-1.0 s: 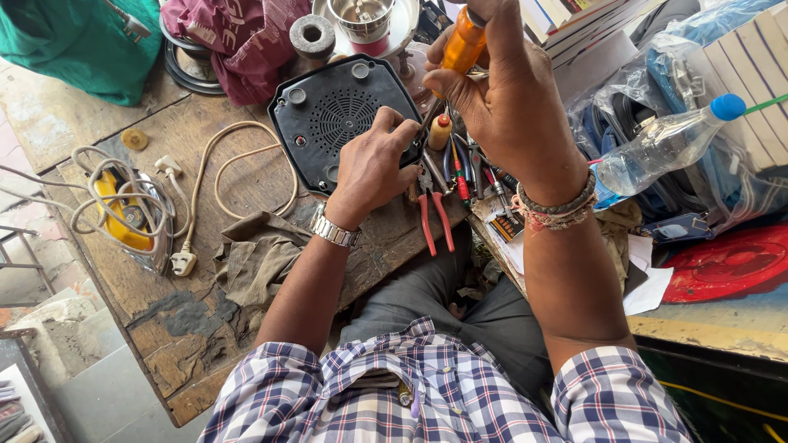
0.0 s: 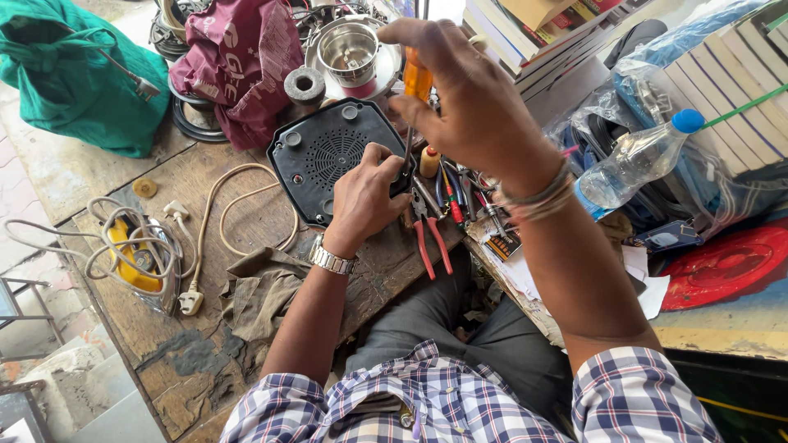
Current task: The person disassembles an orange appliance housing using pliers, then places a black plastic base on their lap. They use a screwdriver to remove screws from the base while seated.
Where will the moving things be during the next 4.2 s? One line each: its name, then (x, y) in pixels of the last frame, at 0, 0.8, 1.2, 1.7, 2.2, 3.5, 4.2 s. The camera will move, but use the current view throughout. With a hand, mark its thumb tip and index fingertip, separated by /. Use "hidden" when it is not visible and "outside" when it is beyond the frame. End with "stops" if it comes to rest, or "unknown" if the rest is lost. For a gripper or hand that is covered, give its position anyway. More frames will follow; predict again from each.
right hand: (386, 108)/(393, 31) (404, 100)/(402, 43) (401, 102)/(404, 35) (410, 102)/(424, 33) (417, 97)/(423, 41) (396, 102)/(399, 48) (393, 97)/(385, 51)

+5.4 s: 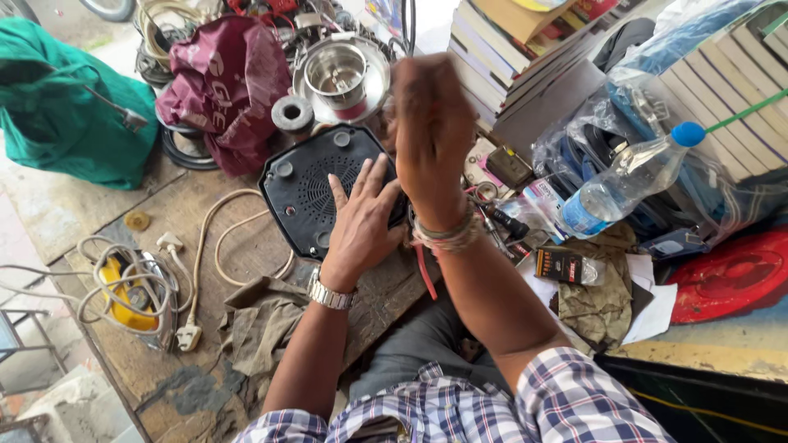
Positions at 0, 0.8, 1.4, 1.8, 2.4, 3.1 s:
right hand: (395, 79)/(378, 94) (395, 63)/(367, 95) (418, 70)/(402, 103) (390, 69)/(364, 86) (387, 70)/(361, 92) (383, 60)/(366, 102)

